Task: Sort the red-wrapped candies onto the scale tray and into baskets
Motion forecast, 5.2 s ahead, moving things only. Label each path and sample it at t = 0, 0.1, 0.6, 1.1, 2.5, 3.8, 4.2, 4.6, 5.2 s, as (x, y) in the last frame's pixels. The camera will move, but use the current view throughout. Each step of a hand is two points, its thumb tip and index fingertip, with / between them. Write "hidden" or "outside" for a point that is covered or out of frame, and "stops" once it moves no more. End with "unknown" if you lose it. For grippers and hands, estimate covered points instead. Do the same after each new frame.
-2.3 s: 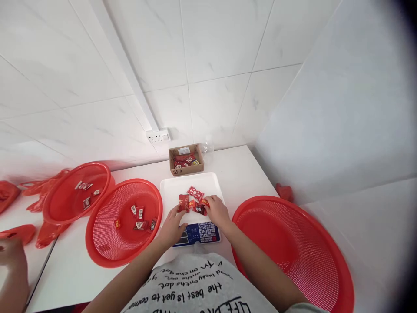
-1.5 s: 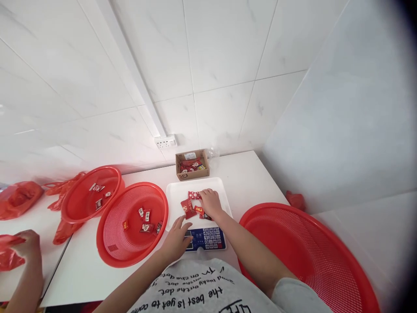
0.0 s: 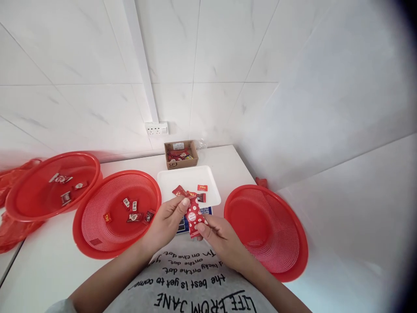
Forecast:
red candy packet with white polka dots: (194, 217) (191, 222) (168, 242) (158, 259) (226, 235) (202, 223) (196, 196) (192, 193) (196, 188)
left hand: (189, 199)/(185, 216) (186, 203)/(178, 222) (171, 244)/(181, 246) (156, 245)/(162, 253) (210, 221)/(212, 255) (192, 221)/(191, 225) (183, 213)/(186, 197) (184, 202)/(187, 194) (172, 216)/(177, 201)
right hand: (197, 223)/(200, 238) (194, 230)/(199, 247) (176, 256)/(183, 275) (167, 258)/(179, 284) (233, 227)/(234, 253) (203, 222)/(209, 230) (204, 202)/(204, 191) (199, 197)/(197, 188) (207, 200)/(207, 189)

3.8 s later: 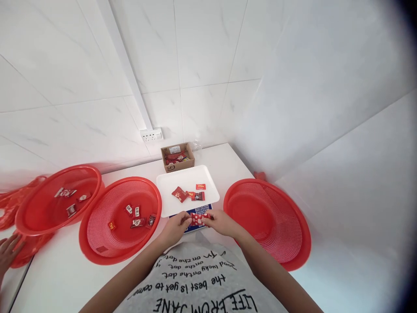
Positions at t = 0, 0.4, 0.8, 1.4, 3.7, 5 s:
red candy packet with white polka dots: (199, 219) (194, 195) (190, 193) (193, 188) stops
red plastic mesh basket: (121, 219) (121, 219) (121, 219) (121, 219) hidden (73, 258)
left hand: (190, 218)/(190, 223) (184, 213)/(185, 197) (183, 203)/(186, 195) (172, 217)/(177, 203) unknown
right hand: (202, 219)/(208, 225) (202, 200)/(202, 190) (197, 196)/(195, 187) (206, 198)/(205, 188) (225, 226)/(219, 207) unknown

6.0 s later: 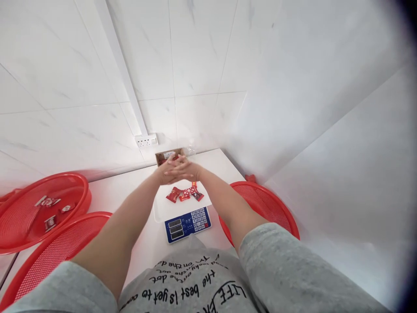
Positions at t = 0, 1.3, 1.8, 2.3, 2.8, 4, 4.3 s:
left hand: (180, 180)/(190, 176) (186, 214)/(195, 203) (204, 246)/(213, 230) (188, 208)/(200, 213) (187, 211)/(195, 213) unknown
right hand: (178, 178)/(171, 184) (180, 212)/(170, 216) (197, 261)/(172, 240) (180, 214)/(171, 216) (175, 220)/(168, 220) (183, 194)/(175, 189) (186, 176)/(176, 172)

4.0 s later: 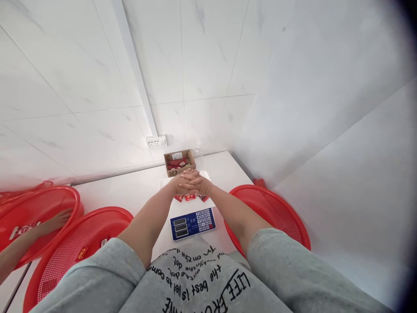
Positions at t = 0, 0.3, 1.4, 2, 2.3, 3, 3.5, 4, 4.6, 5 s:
large red candy packet with gold characters: (179, 197) (179, 197) (179, 197) (182, 201) (189, 214) (195, 215) (197, 212) (195, 213) (181, 196) (182, 195)
dark red and black candy: (203, 195) (203, 195) (204, 192) (214, 199) hidden hidden hidden hidden (203, 198) (204, 186)
right hand: (189, 193)/(181, 187) (192, 176)/(183, 172) (205, 196)/(205, 185) (215, 200)/(216, 200) (199, 209)/(199, 218) (207, 209)/(209, 223) (212, 211)/(215, 226) (210, 215)/(216, 230) (208, 197)/(211, 198) (202, 196)/(205, 187)

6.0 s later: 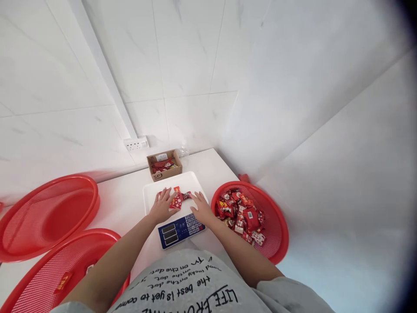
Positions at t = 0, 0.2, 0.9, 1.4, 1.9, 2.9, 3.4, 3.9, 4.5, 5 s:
red candy packet with white polka dots: (177, 202) (177, 202) (177, 202) (177, 202) (177, 202) (177, 202) (177, 202) (177, 202) (169, 205) (166, 206)
large red candy packet with gold characters: (174, 199) (164, 197) (164, 197) (164, 197) (164, 197) (164, 197) (165, 200) (145, 206) (122, 214) (122, 214)
red plastic mesh basket: (62, 278) (62, 278) (62, 278) outside outside outside stops
red plastic mesh basket: (47, 217) (47, 217) (47, 217) (47, 217) (47, 217) (98, 218) stops
left hand: (178, 208)/(177, 193) (184, 206)/(185, 192) (153, 221)/(148, 207) (101, 297)/(108, 266) (47, 293)/(54, 265) (149, 204)/(150, 195) (159, 200)/(166, 194) (123, 199)/(117, 194) (185, 208)/(180, 191) (170, 197)/(169, 186)
right hand: (193, 208)/(190, 195) (211, 224)/(213, 208) (217, 234)/(217, 219) stops

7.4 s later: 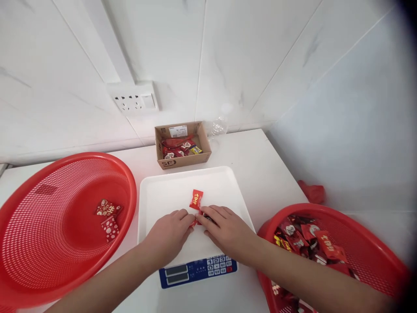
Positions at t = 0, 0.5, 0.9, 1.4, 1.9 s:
left hand: (191, 224)/(195, 224) (198, 234)/(205, 230) (196, 236)/(204, 233) (201, 240)/(202, 243) outside
right hand: (207, 226)/(195, 215) (208, 224)/(196, 215) (207, 223)/(199, 218) (206, 225)/(198, 222) (200, 208)/(192, 201)

